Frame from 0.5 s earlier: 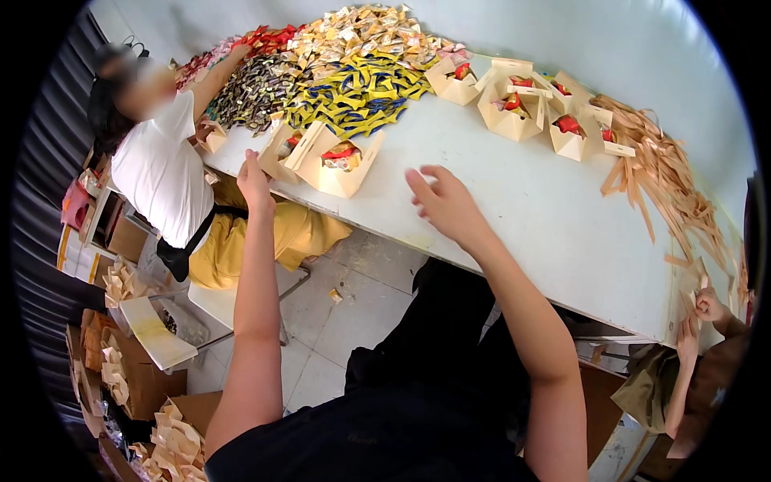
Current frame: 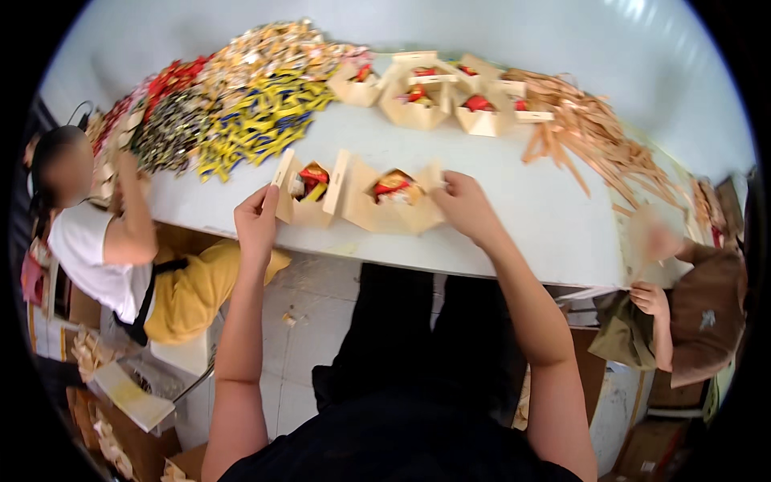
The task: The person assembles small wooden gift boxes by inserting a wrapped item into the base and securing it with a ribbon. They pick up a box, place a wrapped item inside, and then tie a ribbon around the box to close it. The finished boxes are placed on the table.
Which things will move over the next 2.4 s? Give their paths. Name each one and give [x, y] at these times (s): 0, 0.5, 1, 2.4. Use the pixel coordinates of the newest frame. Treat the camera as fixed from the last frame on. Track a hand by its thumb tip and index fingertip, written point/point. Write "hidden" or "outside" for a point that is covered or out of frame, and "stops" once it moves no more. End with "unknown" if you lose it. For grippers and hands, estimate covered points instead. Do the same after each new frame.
hexagonal wooden gift box with wrapped sweets: [311, 190] [471, 197] stops
hexagonal wooden gift box with wrapped sweets: [393, 199] [615, 220] [617, 208] [617, 208]
left hand: [273, 187]/[280, 185] [447, 163]/[444, 164] [469, 177]/[476, 174] [476, 199]/[474, 180]
right hand: [432, 192]/[432, 190] [617, 231]/[626, 222] [486, 198]/[488, 189] [504, 162]/[508, 152]

